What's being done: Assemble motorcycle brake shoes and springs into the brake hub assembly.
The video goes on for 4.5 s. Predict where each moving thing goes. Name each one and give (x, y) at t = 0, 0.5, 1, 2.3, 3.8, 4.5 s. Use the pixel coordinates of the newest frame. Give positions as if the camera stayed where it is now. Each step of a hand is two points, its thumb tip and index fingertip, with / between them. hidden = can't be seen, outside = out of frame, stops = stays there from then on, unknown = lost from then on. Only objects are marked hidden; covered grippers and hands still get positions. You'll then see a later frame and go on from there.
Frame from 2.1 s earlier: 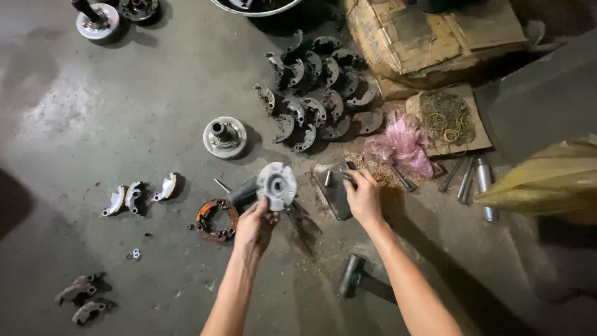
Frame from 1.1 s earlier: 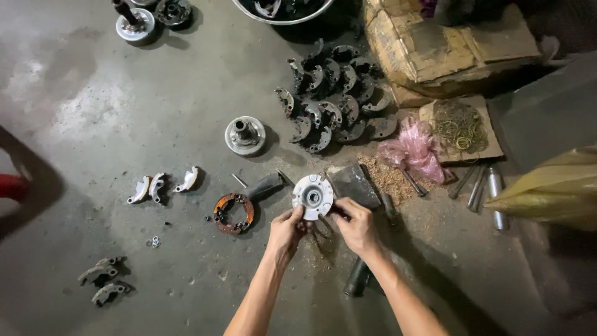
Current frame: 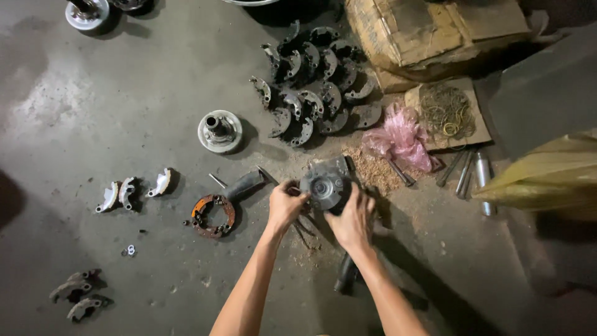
round metal hub plate: (325, 189) (325, 196) (323, 193) (324, 191) (322, 193) (271, 189)
black steel hammer: (347, 274) (353, 257) (344, 186) (406, 187) (360, 268) (360, 268)
left hand: (311, 197)/(304, 190) (316, 192)/(306, 197) (313, 191)/(307, 196) (315, 189)/(309, 194) (306, 194)/(309, 200) (258, 198)/(263, 203)
right hand: (328, 217)/(352, 188) (368, 274)/(364, 261) (345, 205)/(356, 193) (381, 199)/(382, 209) (346, 187)/(342, 179) (325, 207)/(317, 198)

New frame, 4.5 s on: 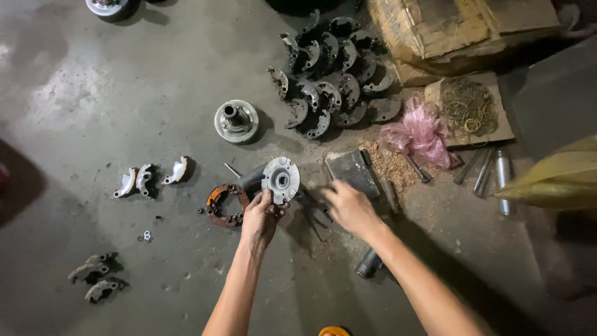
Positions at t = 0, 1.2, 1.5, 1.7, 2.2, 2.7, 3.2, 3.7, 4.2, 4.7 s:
round metal hub plate: (281, 180) (282, 183) (293, 185) (302, 185) (328, 190) (340, 188) (342, 192) stops
black steel hammer: (370, 262) (370, 262) (370, 262) (370, 262) (370, 262) (371, 258) (512, 158) (488, 181) (443, 177) (502, 182)
left hand: (268, 189)/(272, 193) (267, 192)/(272, 196) (278, 193)/(283, 197) (287, 191)/(291, 197) (316, 194)/(308, 192) (332, 189)/(320, 187) (332, 188)/(325, 192) stops
right hand: (333, 201)/(326, 191) (330, 228)/(324, 227) (328, 218)/(327, 210) (314, 213)/(318, 206) (346, 202)/(345, 194) (393, 287)/(394, 265) (459, 179)/(450, 174) (442, 199)/(442, 178) (409, 186)/(406, 212) (452, 197)/(449, 190)

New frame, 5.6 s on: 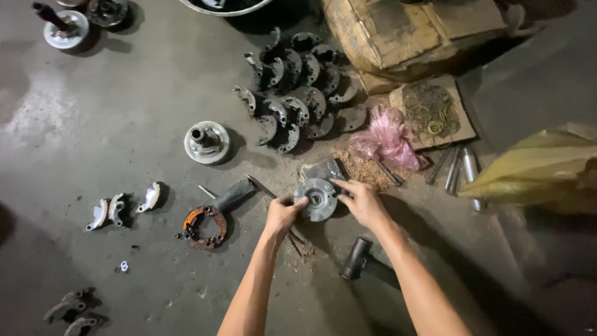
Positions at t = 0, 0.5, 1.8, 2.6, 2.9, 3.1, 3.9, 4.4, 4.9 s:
round metal hub plate: (316, 199) (270, 215) (142, 297) (138, 293) (129, 296) (114, 300) (120, 297) (136, 289) (127, 292)
silver brake shoe: (150, 197) (150, 197) (154, 264) (170, 290) (169, 315) hidden hidden hidden hidden
silver brake shoe: (117, 208) (117, 208) (117, 208) (117, 208) (117, 208) (117, 208) (163, 312) (161, 287) (160, 283)
left hand: (309, 200)/(303, 205) (264, 223)/(253, 225) (150, 304)/(132, 294) (150, 298)/(139, 301) (136, 299)/(136, 296) (121, 308)/(126, 304) (126, 310)/(120, 291) (142, 292)/(133, 292) (142, 295)/(127, 299)
right hand: (339, 199)/(332, 183) (355, 166)/(362, 153) (144, 277)/(126, 258) (162, 309)/(149, 291) (161, 297)/(149, 284) (118, 220)/(96, 208) (148, 335)/(151, 308) (146, 307)/(134, 290) (153, 299)/(142, 281)

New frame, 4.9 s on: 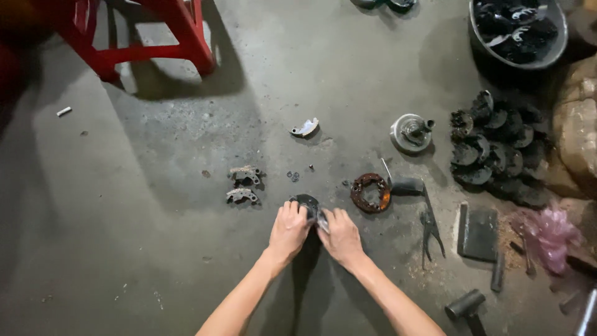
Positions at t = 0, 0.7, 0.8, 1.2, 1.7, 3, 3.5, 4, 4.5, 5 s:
silver brake shoe: hidden (273, 237) (272, 238) (283, 193) (284, 191) (274, 206) (272, 205) (269, 206) (268, 211) hidden
silver brake shoe: (323, 222) (327, 225) (327, 226) (291, 258) hidden hidden hidden hidden (294, 254) (297, 252)
silver brake shoe: (305, 128) (314, 133) (326, 152) (335, 222) (321, 220) (311, 203) (311, 203) (317, 200) (310, 204) (306, 202)
left hand: (309, 222)/(301, 216) (303, 219)/(304, 213) (301, 220)/(303, 207) (302, 224)/(305, 220) (300, 223)/(305, 219) (295, 227)/(298, 217) (292, 226)/(296, 217) (295, 225)/(301, 215) (301, 227)/(306, 191) (299, 230)/(293, 193)
right hand: (320, 230)/(323, 212) (321, 143)/(318, 126) (329, 166)/(325, 143) (335, 232)/(329, 209) (326, 232)/(319, 211) (305, 208)/(308, 207) (302, 207)/(304, 204) (340, 200)/(340, 183) (337, 230)/(337, 219) (314, 213)/(315, 195)

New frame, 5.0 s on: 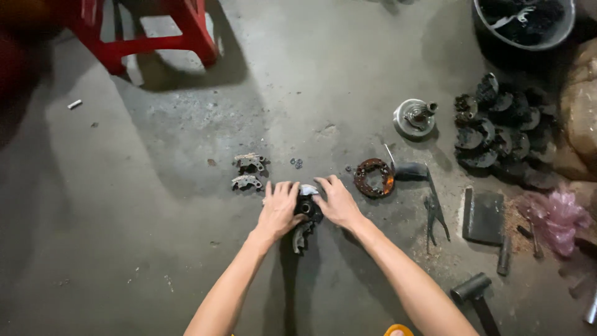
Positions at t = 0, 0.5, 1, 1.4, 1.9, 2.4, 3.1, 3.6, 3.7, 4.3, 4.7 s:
round metal hub plate: (306, 208) (304, 205) (299, 190) (308, 189) (294, 186) stops
silver brake shoe: (299, 240) (302, 235) (316, 219) (330, 217) (317, 206) stops
silver brake shoe: (309, 190) (305, 192) (291, 179) (304, 173) (285, 174) stops
rusty orange linked brake shoe set: (374, 177) (374, 177) (374, 177) (373, 175) (375, 179) (374, 212) (357, 200) (368, 205) (367, 211) (354, 198) (360, 194)
dark-handled tool with steel pin: (410, 171) (410, 171) (410, 171) (410, 171) (423, 170) (429, 175) stops
thin dark metal rod: (433, 191) (433, 191) (433, 191) (433, 191) (461, 174) (450, 188) stops
left hand: (301, 219)/(295, 181) (301, 214)/(295, 183) (300, 203)/(283, 185) (308, 208)/(308, 185) (374, 159)/(371, 153) (355, 223)/(363, 208) (347, 208)/(348, 196) (355, 199)/(365, 192) (359, 201)/(372, 195) (352, 197)/(346, 191) (354, 197)/(349, 190)
right hand: (317, 201)/(317, 184) (301, 218)/(306, 183) (361, 200)/(366, 187) (388, 175)/(396, 179) (415, 173)/(423, 162) (371, 167)/(370, 152) (384, 208)/(373, 187) (378, 213)/(377, 206) (376, 218)/(371, 211) (363, 197)/(360, 181) (359, 196)/(365, 181)

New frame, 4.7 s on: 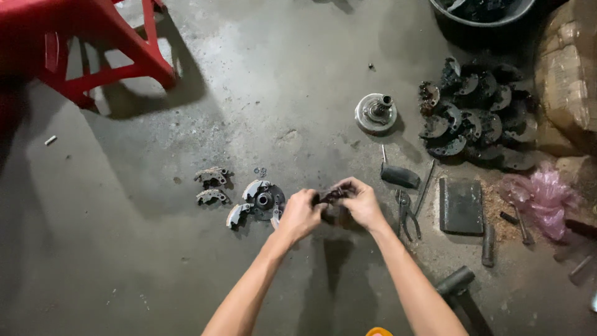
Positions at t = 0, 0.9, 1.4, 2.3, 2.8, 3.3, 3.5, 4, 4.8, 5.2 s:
rusty orange linked brake shoe set: (333, 202) (326, 197) (328, 189) (330, 189) (327, 192) (324, 183) (324, 181) (325, 182) (321, 180) (320, 177)
left hand: (323, 206)/(318, 199) (317, 199)/(308, 205) (318, 195)/(319, 195) (323, 205)/(323, 199) (315, 209)/(313, 200) (323, 188)/(319, 188) (317, 185)/(313, 183) (321, 193)/(315, 187) (312, 186)/(308, 188) (313, 182)/(307, 182)
right hand: (331, 205)/(336, 188) (329, 198)/(333, 184) (344, 196)/(335, 203) (337, 213)/(333, 181) (336, 209)/(332, 197) (332, 191)/(336, 186) (331, 191)/(331, 190) (330, 196)/(328, 195) (391, 207)/(393, 209) (377, 219)/(380, 215)

